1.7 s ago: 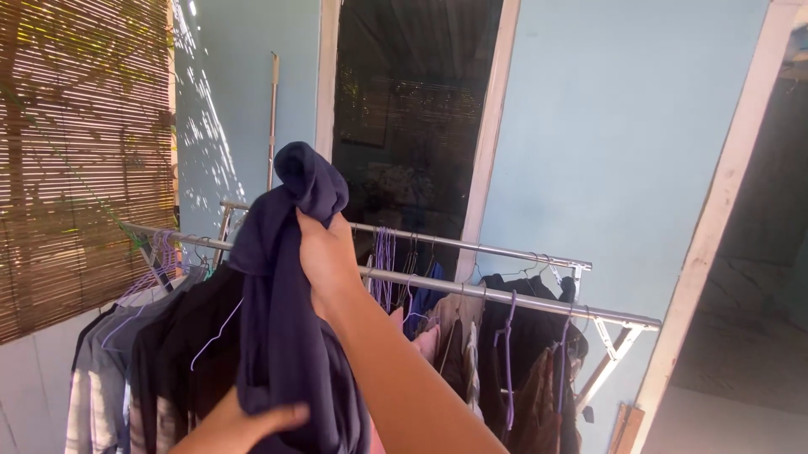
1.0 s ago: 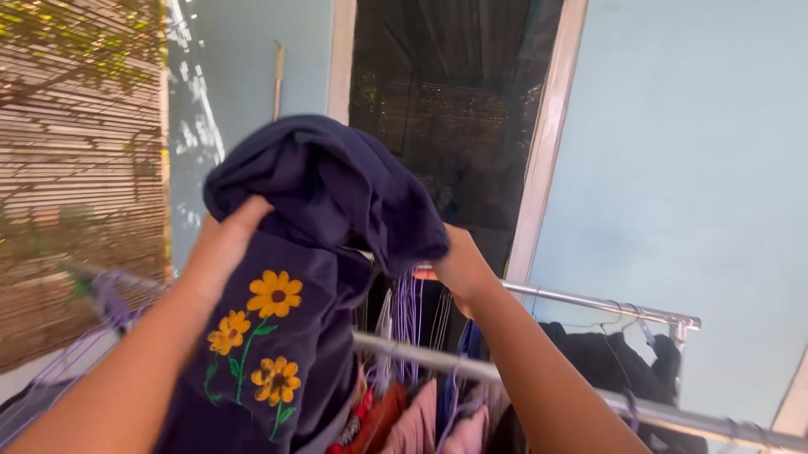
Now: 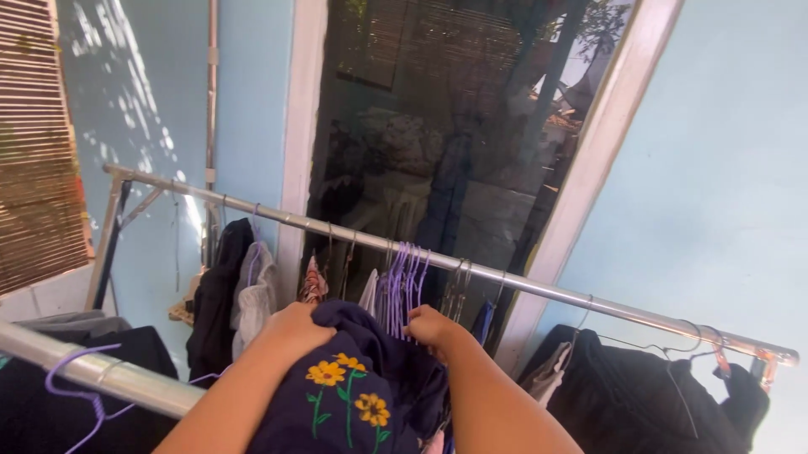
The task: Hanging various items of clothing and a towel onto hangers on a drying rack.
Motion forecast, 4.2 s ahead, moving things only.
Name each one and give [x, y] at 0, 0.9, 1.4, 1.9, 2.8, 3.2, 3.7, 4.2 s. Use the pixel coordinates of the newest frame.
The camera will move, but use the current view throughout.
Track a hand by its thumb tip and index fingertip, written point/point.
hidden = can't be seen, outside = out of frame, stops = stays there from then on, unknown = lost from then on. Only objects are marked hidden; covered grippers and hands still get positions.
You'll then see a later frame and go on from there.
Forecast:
navy garment with yellow flowers: [353, 385] [352, 401] [350, 381] [354, 350] [339, 353] [289, 341] outside hidden
purple wire hanger: [418, 303] [436, 325] [440, 298] [428, 294] [404, 256] [385, 166] [237, 157] outside
left hand: [333, 330]/[326, 318] [341, 351]/[314, 346] [337, 326]/[325, 325] [333, 271]/[326, 267] [292, 271]/[289, 263] [142, 245]/[186, 242] unknown
right hand: [406, 326]/[410, 315] [431, 293]/[433, 328] [449, 282]/[440, 293] [437, 291]/[431, 299] [417, 248]/[410, 272] [414, 121]/[391, 134] [311, 102]/[288, 102] outside

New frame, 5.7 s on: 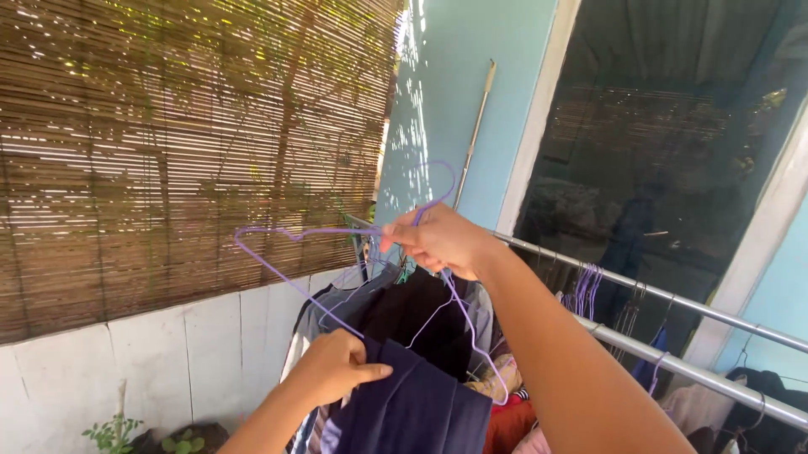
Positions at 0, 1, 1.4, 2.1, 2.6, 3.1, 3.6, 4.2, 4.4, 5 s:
navy garment with yellow flowers: [410, 406] [374, 367] [365, 383] [383, 364] [396, 372] [355, 386] [373, 381] [352, 377] [323, 363] [302, 365]
purple wire hanger: [385, 277] [403, 287] [428, 298] [397, 286] [418, 286] [429, 286] [413, 276] [389, 255] [362, 229] [308, 231]
left hand: [385, 368]/[350, 380] [304, 275]/[296, 295] [305, 271]/[317, 289] [360, 248]/[371, 246] [331, 294]/[348, 312] [329, 282]/[285, 303] [304, 270]/[284, 267] [323, 237]/[303, 268] [287, 213]/[267, 246] [217, 234]/[199, 254]
right hand: [386, 229]/[388, 248] [434, 292]/[450, 293] [460, 279]/[456, 273] [421, 308]/[422, 282] [439, 267]/[438, 257] [431, 252]/[448, 269] [426, 243]/[442, 247] [417, 245]/[428, 226] [443, 244]/[461, 264] [430, 256]/[440, 274]

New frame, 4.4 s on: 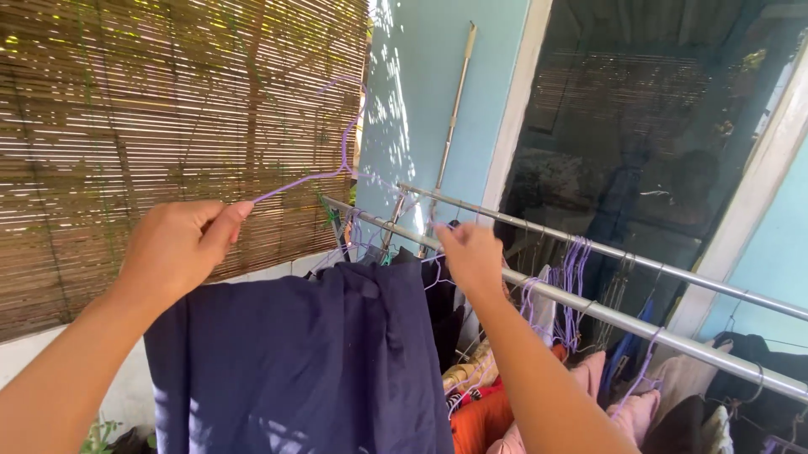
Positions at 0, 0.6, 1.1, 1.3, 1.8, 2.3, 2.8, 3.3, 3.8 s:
navy garment with yellow flowers: [303, 366] [277, 369] [259, 390] [262, 413] [308, 446] [422, 427] [405, 387] [406, 383] [386, 331]
purple wire hanger: [338, 221] [281, 224] [313, 251] [304, 270] [377, 335] [471, 356] [464, 342] [463, 370] [440, 326]
left hand: [251, 208]/[232, 245] [174, 235]/[156, 257] [198, 240]/[176, 256] [199, 244]/[192, 261] [325, 316]/[335, 307] [395, 346]/[390, 320] [434, 318]/[443, 293] [414, 326]/[435, 309] [387, 315]/[413, 301]
right hand: [426, 231]/[446, 251] [414, 244]/[425, 261] [365, 268]/[376, 221] [304, 221]/[312, 241] [348, 293]/[387, 301] [455, 319]/[465, 326] [457, 299]/[462, 304] [467, 319]/[468, 326] [444, 295]/[440, 297]

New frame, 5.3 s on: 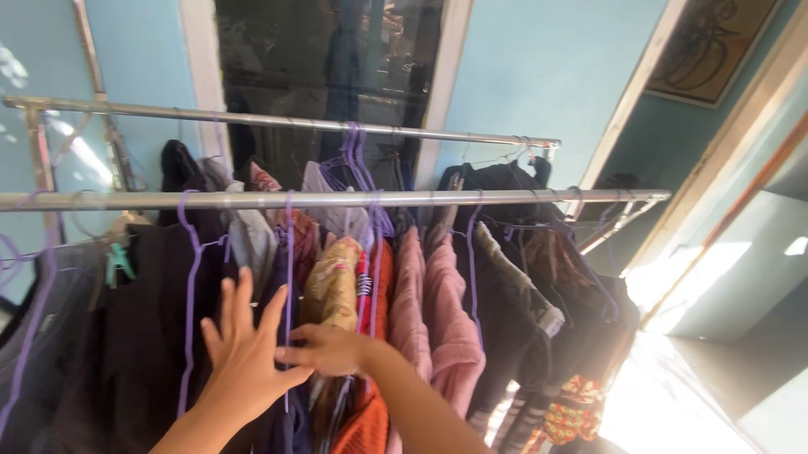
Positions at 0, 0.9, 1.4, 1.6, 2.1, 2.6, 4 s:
dark brown-black garment: [502, 328] [503, 330] [517, 318] [511, 315] [481, 314] [467, 312] [570, 347]
left hand: [309, 371]/[285, 284] [485, 322]/[480, 324] [485, 313]/[476, 316] [470, 313]/[461, 316] [488, 325]/[473, 323] [490, 335]/[477, 326] [336, 306]/[311, 237]
right hand: [279, 353]/[296, 337] [503, 340]/[499, 326] [521, 316]/[523, 308] [541, 315]/[544, 306] [473, 304]/[472, 306] [458, 292]/[468, 294] [473, 290]/[461, 205]

